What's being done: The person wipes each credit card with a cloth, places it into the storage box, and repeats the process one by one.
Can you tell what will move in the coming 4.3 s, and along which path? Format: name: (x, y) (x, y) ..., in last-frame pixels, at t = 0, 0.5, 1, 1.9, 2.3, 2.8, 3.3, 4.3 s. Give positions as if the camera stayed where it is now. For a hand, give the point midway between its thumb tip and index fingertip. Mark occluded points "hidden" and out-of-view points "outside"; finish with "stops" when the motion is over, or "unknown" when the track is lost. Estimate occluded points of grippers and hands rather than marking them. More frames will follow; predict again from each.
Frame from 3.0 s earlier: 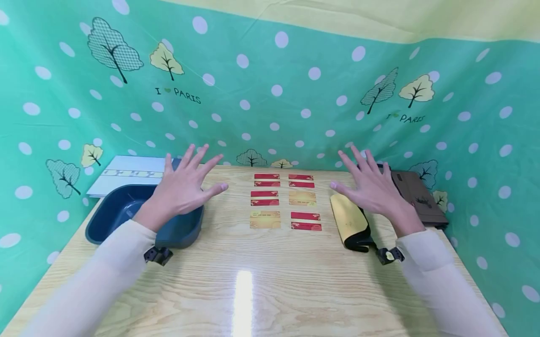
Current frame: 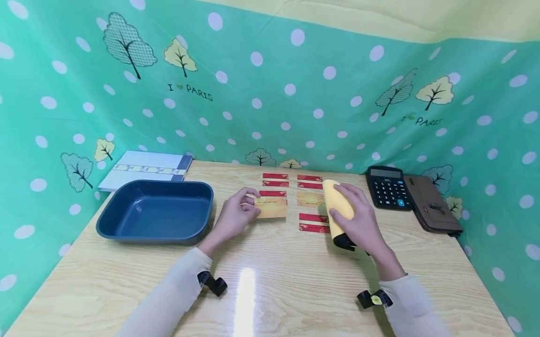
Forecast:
gold credit card: (271, 207) (275, 196) (277, 196) (271, 197) (272, 198) (281, 200) (281, 195) (278, 190)
yellow and black cloth: (340, 213) (312, 211) (304, 214) (291, 221) (291, 222) (305, 213) (317, 208) (321, 206)
left hand: (257, 205) (259, 193) (263, 191) (269, 195) (270, 197) (266, 194) (261, 190) (261, 192)
right hand: (331, 199) (304, 197) (293, 202) (278, 211) (277, 210) (292, 200) (306, 193) (313, 189)

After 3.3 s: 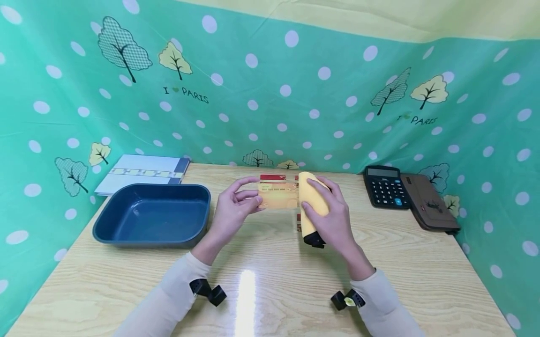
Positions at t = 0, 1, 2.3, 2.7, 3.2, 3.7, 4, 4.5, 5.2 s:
yellow and black cloth: (313, 208) (317, 206) (307, 211) (303, 214) (297, 218) (288, 223) (288, 224) (296, 219) (304, 215)
left hand: (258, 191) (257, 193) (254, 190) (259, 192) (264, 195) (268, 198) (268, 199) (267, 199) (263, 195)
right hand: (302, 193) (310, 190) (298, 196) (293, 200) (286, 204) (277, 211) (276, 211) (284, 204) (293, 200)

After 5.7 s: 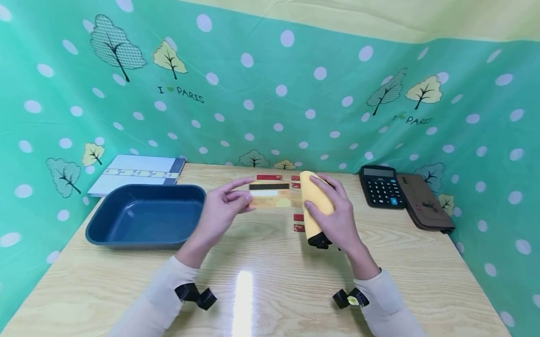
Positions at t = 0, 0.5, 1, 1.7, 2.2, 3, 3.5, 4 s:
gold credit card: (270, 195) (198, 186) (175, 206) (179, 212) (178, 210) (184, 214) stops
yellow and black cloth: (317, 208) (335, 203) (336, 203) (338, 203) (338, 203) (348, 200) (357, 198) (358, 198)
left hand: (247, 188) (175, 179) (154, 197) (157, 204) (155, 202) (211, 196) (274, 212) (294, 225)
right hand: (307, 191) (325, 186) (326, 186) (328, 186) (328, 186) (340, 182) (350, 180) (351, 180)

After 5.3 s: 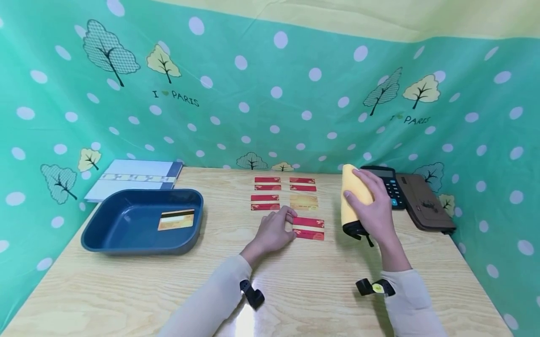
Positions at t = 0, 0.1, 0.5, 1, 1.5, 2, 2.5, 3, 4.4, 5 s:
red credit card: (308, 228) (308, 229) (305, 227) (276, 199) (272, 196) (273, 194) (273, 195) (272, 198) (272, 202) (276, 197)
yellow and black cloth: (355, 200) (354, 201) (352, 202) (341, 203) (327, 208) (307, 209) (301, 213) (295, 217) (295, 219) (311, 211)
left hand: (294, 227) (294, 228) (289, 224) (260, 201) (255, 196) (255, 192) (258, 193) (263, 197) (266, 202) (257, 195)
right hand: (349, 182) (348, 182) (344, 183) (332, 186) (316, 192) (295, 194) (288, 199) (282, 204) (281, 205) (299, 195)

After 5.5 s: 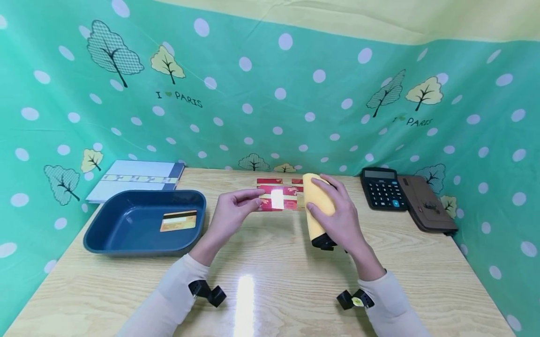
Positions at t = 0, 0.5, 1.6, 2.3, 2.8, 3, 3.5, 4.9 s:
red credit card: (278, 198) (277, 191) (265, 183) (276, 198) (278, 199) (277, 199) (274, 201) (272, 202)
yellow and black cloth: (319, 210) (320, 210) (318, 210) (313, 213) (307, 215) (304, 217) (299, 220) (293, 227)
left hand: (259, 197) (255, 192) (245, 186) (256, 193) (260, 195) (261, 196) (264, 197) (268, 201)
right hand: (308, 193) (309, 193) (307, 194) (301, 197) (294, 200) (291, 202) (285, 208) (277, 216)

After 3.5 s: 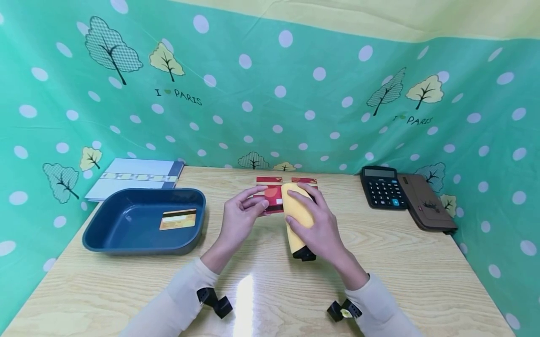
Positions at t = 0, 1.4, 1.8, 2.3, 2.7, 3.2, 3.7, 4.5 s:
red credit card: (273, 199) (271, 201) (271, 201) (278, 202) (280, 197) (261, 186) (217, 188) (178, 205)
yellow and black cloth: (299, 219) (292, 225) (292, 226) (304, 218) (313, 213) (319, 210) stops
left hand: (264, 196) (268, 199) (268, 200) (265, 197) (261, 193) (238, 182) (193, 181) (152, 199)
right hand: (285, 206) (276, 215) (276, 214) (290, 204) (300, 198) (307, 194) stops

